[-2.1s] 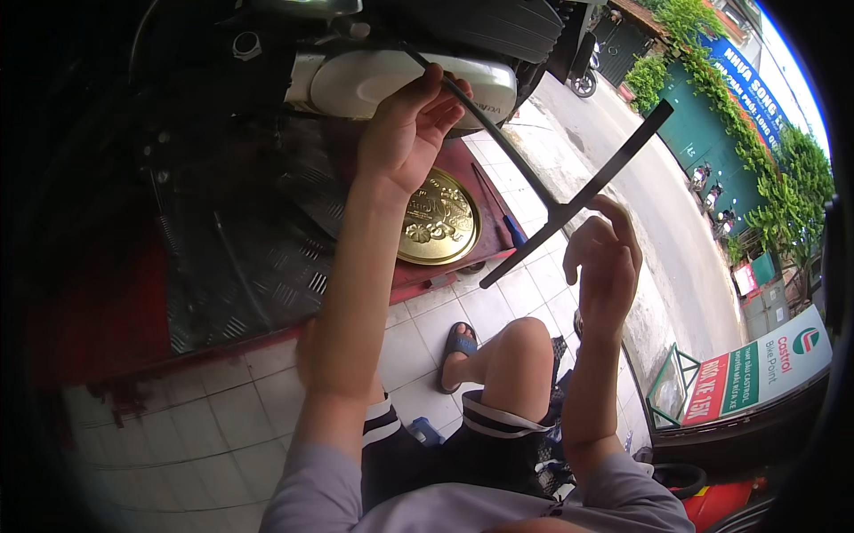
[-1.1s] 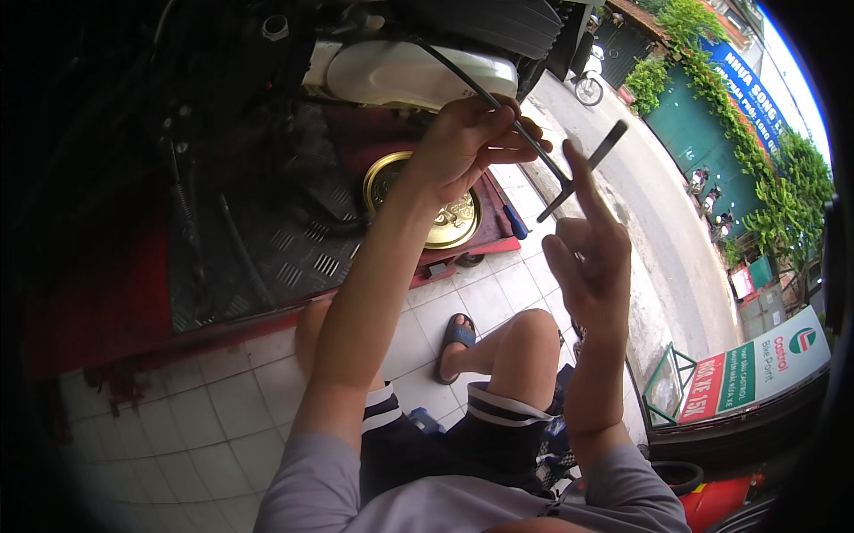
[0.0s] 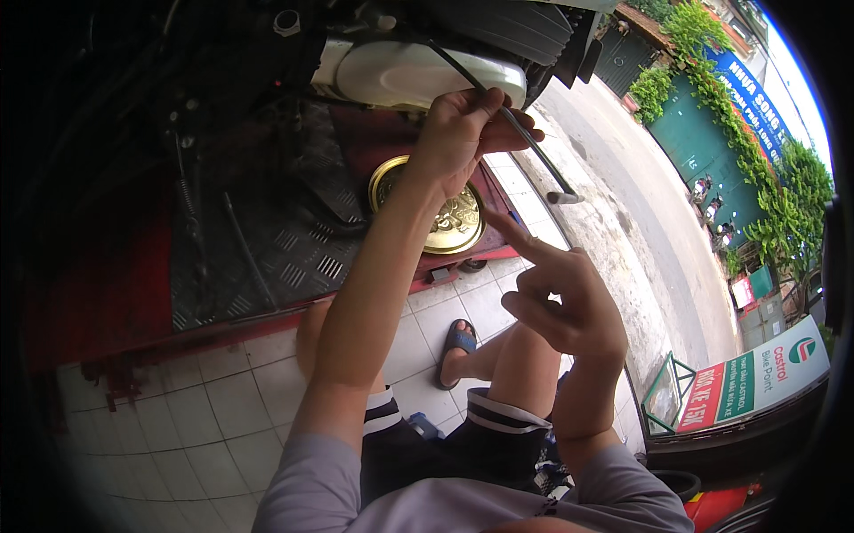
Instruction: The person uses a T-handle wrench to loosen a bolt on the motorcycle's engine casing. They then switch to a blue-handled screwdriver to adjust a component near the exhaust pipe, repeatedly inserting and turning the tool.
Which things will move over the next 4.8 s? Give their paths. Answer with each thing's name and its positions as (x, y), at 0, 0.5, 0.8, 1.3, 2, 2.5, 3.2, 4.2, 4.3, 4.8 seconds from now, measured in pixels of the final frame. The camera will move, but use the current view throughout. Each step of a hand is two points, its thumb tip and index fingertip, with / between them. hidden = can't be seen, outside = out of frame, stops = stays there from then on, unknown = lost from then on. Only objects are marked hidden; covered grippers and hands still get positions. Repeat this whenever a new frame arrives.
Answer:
metal T-handle wrench: (518, 128) (518, 128) (506, 121) (503, 125) (493, 109) (508, 122) (497, 125) (507, 127) (511, 127) (517, 113)
left hand: (498, 90)/(514, 106) (485, 84)/(501, 99) (477, 78)/(493, 94) (465, 73)/(483, 87) (477, 97)/(502, 97) (483, 91)/(502, 96) (474, 85)/(497, 97) (475, 91)/(499, 98) (481, 92)/(502, 98) (491, 93)/(507, 88)
right hand: (518, 301)/(495, 211) (558, 236)/(579, 153) (530, 264)/(536, 175) (544, 251)/(553, 172) (563, 198)/(514, 155) (503, 276)/(490, 221) (505, 280)/(496, 217) (585, 188)/(584, 134) (591, 185)/(589, 133) (609, 153)/(602, 121)

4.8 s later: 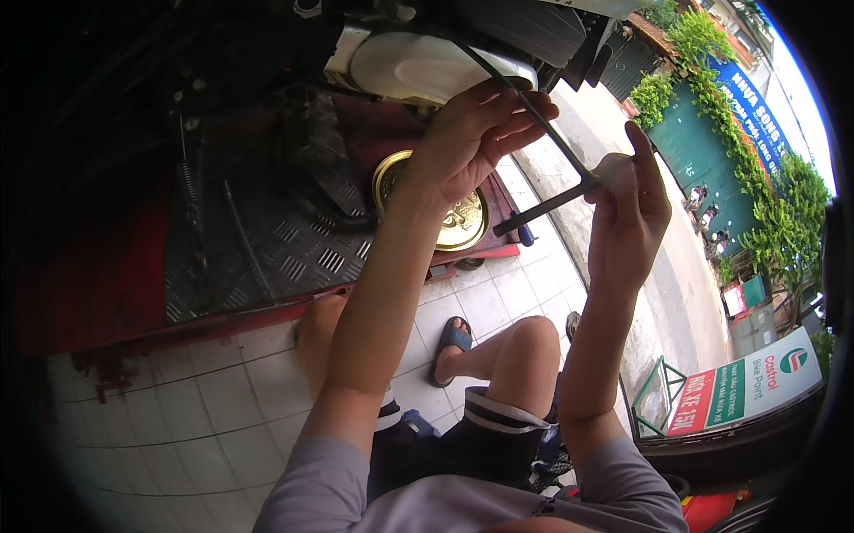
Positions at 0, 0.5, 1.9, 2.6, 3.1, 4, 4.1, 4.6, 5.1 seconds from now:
metal T-handle wrench: (536, 115) (547, 119) (504, 124) (464, 247) (433, 270) (455, 209) (455, 204) (462, 202) (453, 211)
left hand: (512, 93)/(527, 88) (532, 119)/(550, 114) (485, 97)/(510, 103) (448, 261)/(443, 262) (450, 263)/(447, 271) (410, 204)/(405, 201) (410, 209)/(405, 206) (412, 219)/(407, 216) (416, 211)/(407, 208)
right hand: (626, 161)/(618, 128) (527, 245)/(521, 179) (504, 216)/(531, 203) (500, 221)/(485, 229) (476, 273)/(479, 266) (490, 230)/(493, 248) (490, 229)/(492, 246) (496, 228)/(498, 246) (486, 236)/(488, 250)

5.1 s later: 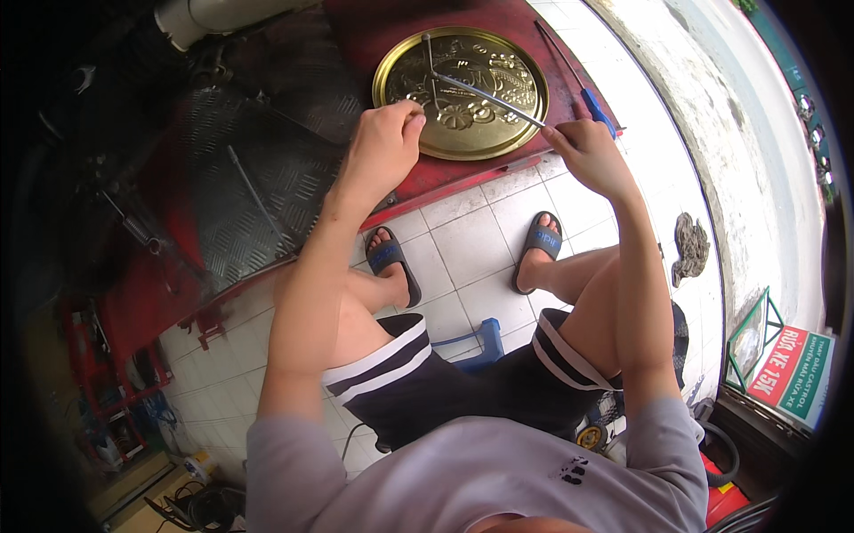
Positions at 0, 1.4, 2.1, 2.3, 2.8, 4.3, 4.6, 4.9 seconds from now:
metal T-handle wrench: (491, 99) (427, 164) (313, 190) (303, 186) (330, 207) (286, 203) (280, 181) (277, 173)
blue-handled screwdriver: (579, 84) (579, 84) (579, 84) (565, 58) (578, 79) (617, 76) (599, 68) (580, 70)
left hand: (425, 113)/(420, 109) (533, 248)/(521, 243) (334, 217)/(345, 214) (334, 219)/(334, 228) (394, 256)/(389, 256) (292, 268)/(276, 273) (286, 246)/(273, 259) (285, 234)/(267, 233)
right hand: (542, 129)/(552, 146) (400, 167)/(371, 122) (430, 94)/(425, 92) (568, 81)/(577, 74) (589, 104)/(597, 99) (636, 106)/(640, 95) (621, 99)/(623, 86) (602, 97)/(604, 84)

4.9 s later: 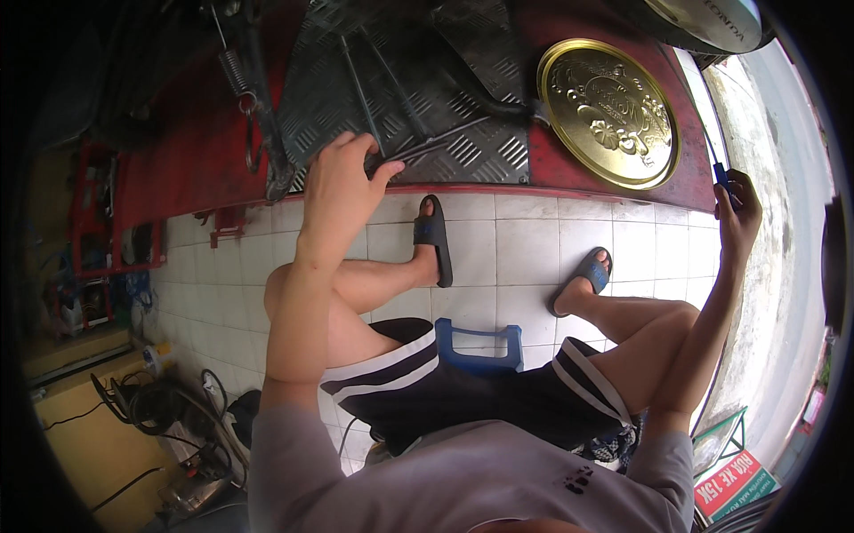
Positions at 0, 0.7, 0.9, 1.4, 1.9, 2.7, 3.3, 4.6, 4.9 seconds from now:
blue-handled screwdriver: (714, 153) (622, 105) (620, 108) (588, 90) (583, 80) (632, 98) (778, 192) hidden hidden
left hand: (393, 161)/(372, 152) (572, 31)/(594, 56) (579, 40)/(598, 67) (553, 62)/(569, 77) (516, 52)/(540, 64) (531, 60)/(554, 72) outside/(674, 35) unknown
right hand: (718, 184)/(723, 173) (624, 174)/(627, 157) (614, 184)/(626, 170) (617, 158)/(618, 141) (655, 125)/(646, 113) (683, 127)/(676, 144) (768, 333)/(778, 319) unknown

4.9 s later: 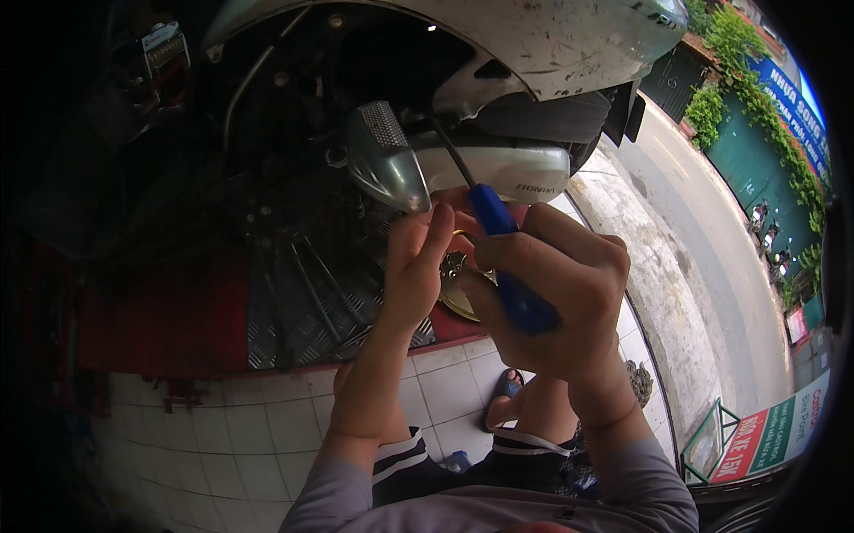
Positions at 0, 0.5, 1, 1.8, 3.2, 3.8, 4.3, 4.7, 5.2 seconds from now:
blue-handled screwdriver: (480, 197) (476, 204) (487, 205) (469, 211) (476, 209) (471, 206) (480, 203) (479, 202) (492, 208)
left hand: (449, 209)/(474, 186) (441, 239)/(488, 227) (465, 219)/(512, 222) (455, 236)/(510, 204) (467, 233)/(512, 201) (454, 224)/(494, 200) (449, 211)/(482, 194) (448, 212)/(468, 189) (466, 209)/(493, 185)
right hand: (487, 280)/(488, 261) (497, 295)/(489, 278) (490, 292)/(507, 271) (469, 341)/(497, 279) (508, 327)/(529, 283) (499, 322)/(483, 295) (509, 323)/(520, 287) (516, 320)/(515, 291) (506, 315)/(545, 258)

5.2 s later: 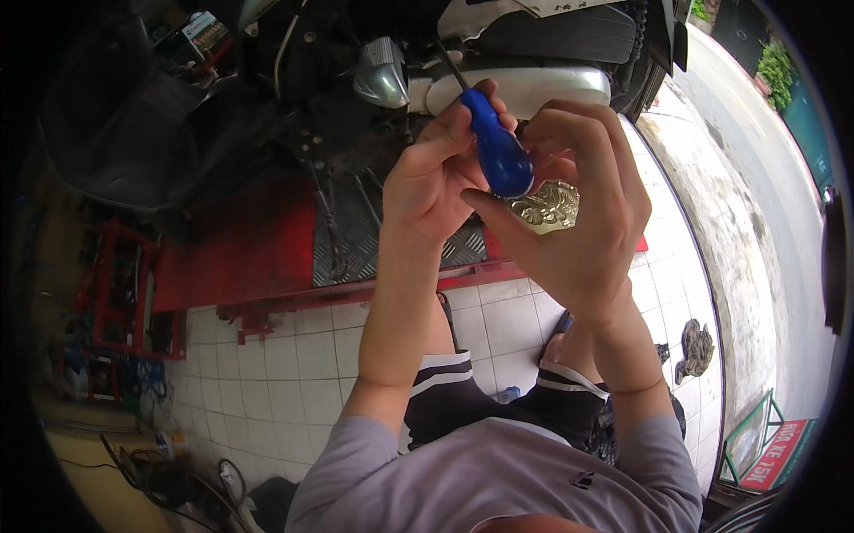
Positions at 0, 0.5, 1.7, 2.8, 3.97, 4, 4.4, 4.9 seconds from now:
blue-handled screwdriver: (474, 101) (472, 103) (460, 96) (474, 96) (473, 85) (467, 85) (472, 92) (482, 92)
left hand: (456, 106)/(490, 89) (460, 108)/(494, 96) (428, 107)/(470, 99) (462, 101)/(497, 93) (439, 96)/(487, 82) (435, 96)/(485, 83) (430, 94)/(468, 80) (441, 95)/(482, 80)
right hand: (497, 197)/(511, 132) (516, 194)/(501, 157) (501, 189)/(465, 163) (487, 179)/(491, 135) (487, 167)/(491, 135) (488, 172)/(483, 143) (464, 199)/(516, 139) (479, 191)/(516, 134)

